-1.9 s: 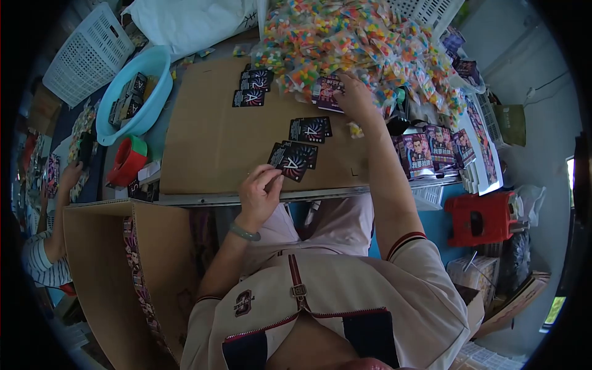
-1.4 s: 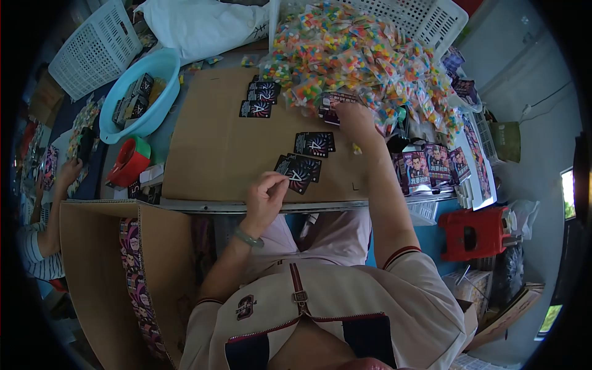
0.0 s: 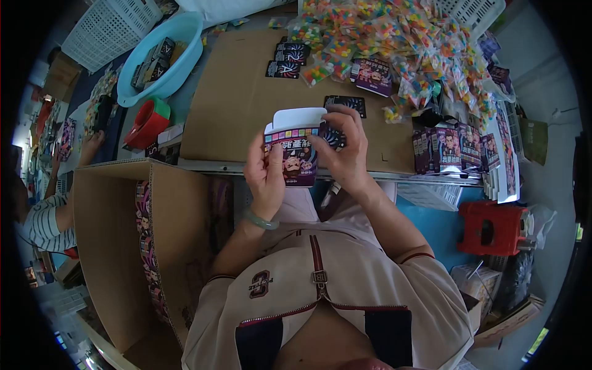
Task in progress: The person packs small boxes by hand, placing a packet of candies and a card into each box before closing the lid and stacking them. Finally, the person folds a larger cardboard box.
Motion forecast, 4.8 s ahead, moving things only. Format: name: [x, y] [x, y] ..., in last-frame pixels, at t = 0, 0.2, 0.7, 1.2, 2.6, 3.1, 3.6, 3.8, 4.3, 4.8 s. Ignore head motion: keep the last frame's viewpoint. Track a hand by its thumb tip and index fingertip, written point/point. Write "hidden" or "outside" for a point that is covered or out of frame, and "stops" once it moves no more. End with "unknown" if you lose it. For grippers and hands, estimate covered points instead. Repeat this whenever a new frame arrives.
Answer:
small purple printed box: [292, 153] [297, 165] [295, 224] [302, 224] [265, 153] [264, 153] [297, 153] stops
bunch of black playing cards: [331, 136] [331, 136] [331, 136] [331, 136] [331, 136] [316, 129] [302, 137] stops
bunch of black playing cards: [345, 105] [345, 105] [345, 105] [345, 105] [345, 105] [345, 105] [331, 121] [325, 126] [340, 118] [318, 139]
packet of colorful candies: [393, 115] [393, 115] [393, 115] [393, 115] [393, 107] [307, 144] [311, 143] [311, 143] [311, 143] [306, 140]
left hand: [280, 148]/[273, 127] [275, 158]/[275, 142] [276, 211]/[275, 212] [289, 209]/[287, 206] [293, 161]/[239, 140] [293, 163]/[240, 142] [317, 170]/[272, 140] stops
right hand: [313, 136]/[324, 118] [311, 154]/[315, 146] [305, 209]/[303, 206] [310, 208]/[309, 203] [382, 123]/[384, 115] [311, 147]/[314, 137] [327, 137]/[350, 109] [323, 136]/[343, 118] [348, 125]/[352, 114] [312, 143]/[315, 127]

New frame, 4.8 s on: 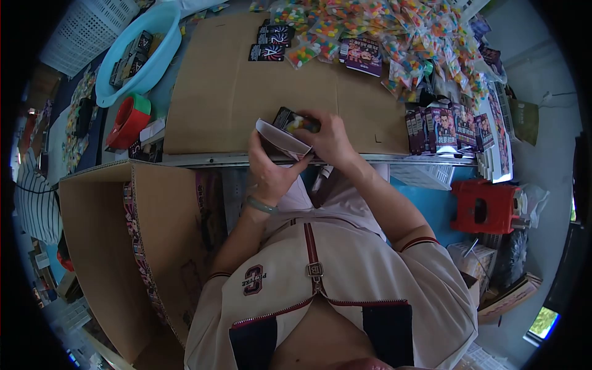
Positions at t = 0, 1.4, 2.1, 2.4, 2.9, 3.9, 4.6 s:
small purple printed box: [282, 142] [292, 127] [284, 123] [281, 126] [283, 129] [287, 137] [322, 126]
bunch of black playing cards: [292, 123] hidden [263, 115] [250, 121] [270, 118] hidden hidden
left hand: [307, 156]/[256, 129] [302, 155]/[268, 106] [302, 139]/[253, 113] [301, 139]/[248, 115] [280, 136]/[256, 116] [271, 135]/[272, 127] [309, 111]/[310, 104]
right hand: [302, 128]/[304, 110] [308, 136]/[301, 121] [305, 105]/[281, 98] [288, 108]/[275, 89] [294, 136]/[295, 114] [308, 136]/[303, 127] [334, 135]/[334, 117]

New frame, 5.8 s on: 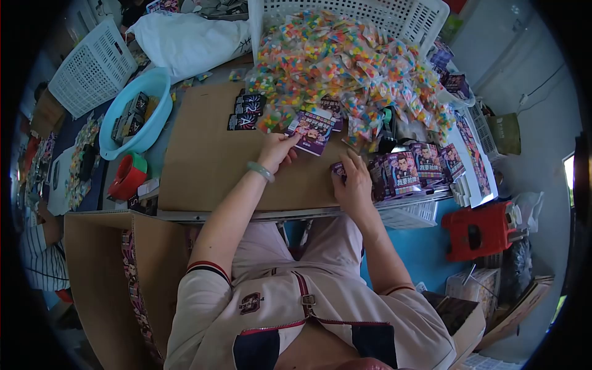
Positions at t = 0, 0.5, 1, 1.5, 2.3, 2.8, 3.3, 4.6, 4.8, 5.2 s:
small purple printed box: [340, 172] [352, 175] stops
small purple printed box: [311, 131] [269, 170] [266, 183] [266, 196] [273, 254] [273, 258] [277, 258] [224, 190] [226, 193] [228, 194]
packet of colorful candies: hidden hidden hidden hidden [266, 124] [266, 124] [266, 124] [266, 124] [261, 122] [233, 126]
left hand: [299, 135]/[295, 147] [251, 174]/[240, 163] [257, 181]/[247, 166] [249, 188]/[244, 171] [260, 244]/[257, 243] [262, 248]/[257, 239] [266, 246]/[268, 241] [249, 196]/[195, 185] [248, 199]/[196, 188] [250, 201]/[201, 188]
right hand: [335, 174]/[342, 154] [285, 160]/[288, 153] [266, 178]/[265, 171] [273, 186]/[284, 162] [282, 247]/[284, 239] [283, 244]/[283, 240] [285, 243]/[280, 240] [259, 178]/[253, 169] [270, 130]/[263, 125] [239, 123]/[245, 119]

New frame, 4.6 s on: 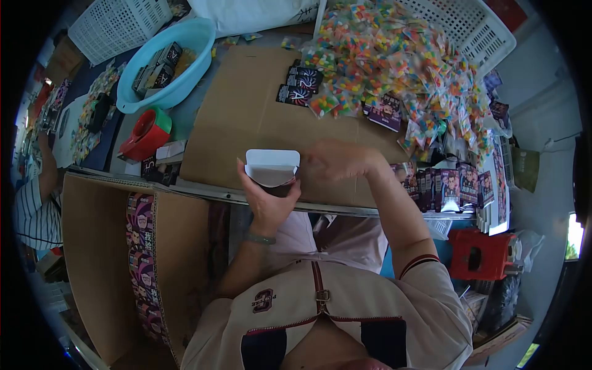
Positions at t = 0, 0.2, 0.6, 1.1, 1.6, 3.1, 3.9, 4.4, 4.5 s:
small purple printed box: [272, 172] [273, 175] [274, 178] [276, 178] [276, 179] [266, 179] [277, 175] [287, 177] [286, 175]
bunch of black playing cards: [295, 94] [295, 94] [290, 92] [281, 114] [276, 133] [256, 150] [267, 166] [288, 176] [287, 173]
packet of colorful candies: [324, 105] [320, 102] [289, 99] [284, 125] [265, 146] [260, 153] hidden hidden hidden
left hand: [298, 183]/[238, 161] [295, 186]/[238, 164] [297, 188]/[243, 165] [298, 189]/[245, 165] [298, 190]/[245, 165] [287, 188]/[236, 166] [298, 181]/[248, 155] [273, 187]/[266, 177] [265, 182]/[264, 172]
right hand: [313, 165]/[306, 154] [327, 113]/[321, 106] [294, 97]/[300, 93] [285, 108]/[296, 100] [285, 117]/[290, 103] [266, 159]/[264, 141] [281, 164]/[263, 151] [305, 179]/[306, 168] [307, 178]/[307, 167]

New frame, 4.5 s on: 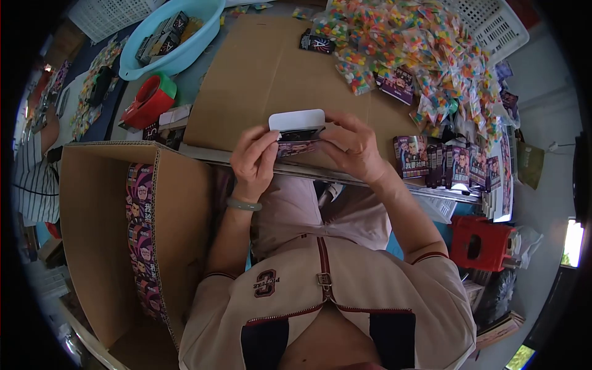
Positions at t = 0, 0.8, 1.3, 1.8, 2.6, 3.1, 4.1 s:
small purple printed box: [298, 136] [300, 155] [315, 154] [385, 164] [411, 142] [412, 146] [417, 147]
small purple printed box: [395, 84] [395, 84] [395, 84] [395, 84] [398, 84] [383, 92] [341, 126]
left hand: [276, 143]/[275, 131] [287, 149]/[290, 138] [298, 149]/[302, 140] [390, 142]/[393, 136] [399, 84]/[384, 97] [371, 90]/[366, 98] [325, 116]/[326, 122]
right hand: [320, 141]/[320, 128] [322, 149]/[317, 136] [339, 166]/[335, 146] [408, 163]/[424, 141] [395, 162]/[413, 136] [394, 163]/[414, 136] [348, 111]/[366, 106]

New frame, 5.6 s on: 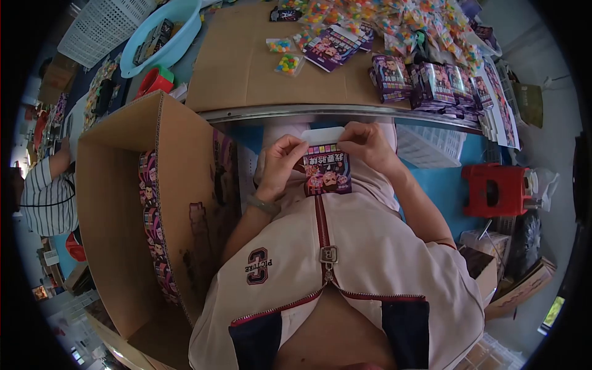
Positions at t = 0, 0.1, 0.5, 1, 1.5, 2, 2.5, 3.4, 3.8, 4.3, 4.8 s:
small purple printed box: [326, 167] [330, 173] [342, 196] [342, 186] [288, 122] [252, 73] [250, 73] [247, 74] [245, 82] [241, 84] [241, 86]
bunch of black playing cards: [286, 15] [286, 15] [286, 15] [286, 15] [286, 15] [286, 15] [278, 14] [241, 50] [247, 47] [250, 53] [252, 54]
packet of colorful candies: [280, 44] [280, 44] [280, 44] [280, 44] [280, 44] [280, 44] [280, 44] [276, 53] [275, 57] [258, 70] [251, 69]
left hand: [305, 144]/[306, 146] [308, 149]/[307, 152] [323, 166]/[321, 163] [322, 166]/[328, 162] [264, 99]/[269, 96] [283, 89]/[227, 68] [279, 90]/[230, 80] [277, 90]/[229, 77] [275, 95]/[225, 84] [271, 96]/[221, 87] [269, 99]/[218, 87]
right hand: [341, 145]/[340, 144] [344, 150]/[340, 142] [350, 165]/[351, 164] [354, 167]/[352, 165] [312, 122]/[293, 97] [271, 89]/[274, 82] [283, 12]/[279, 6] [242, 45]/[247, 27] [276, 59]/[274, 52] [254, 76]/[251, 60] [262, 50]/[266, 42]

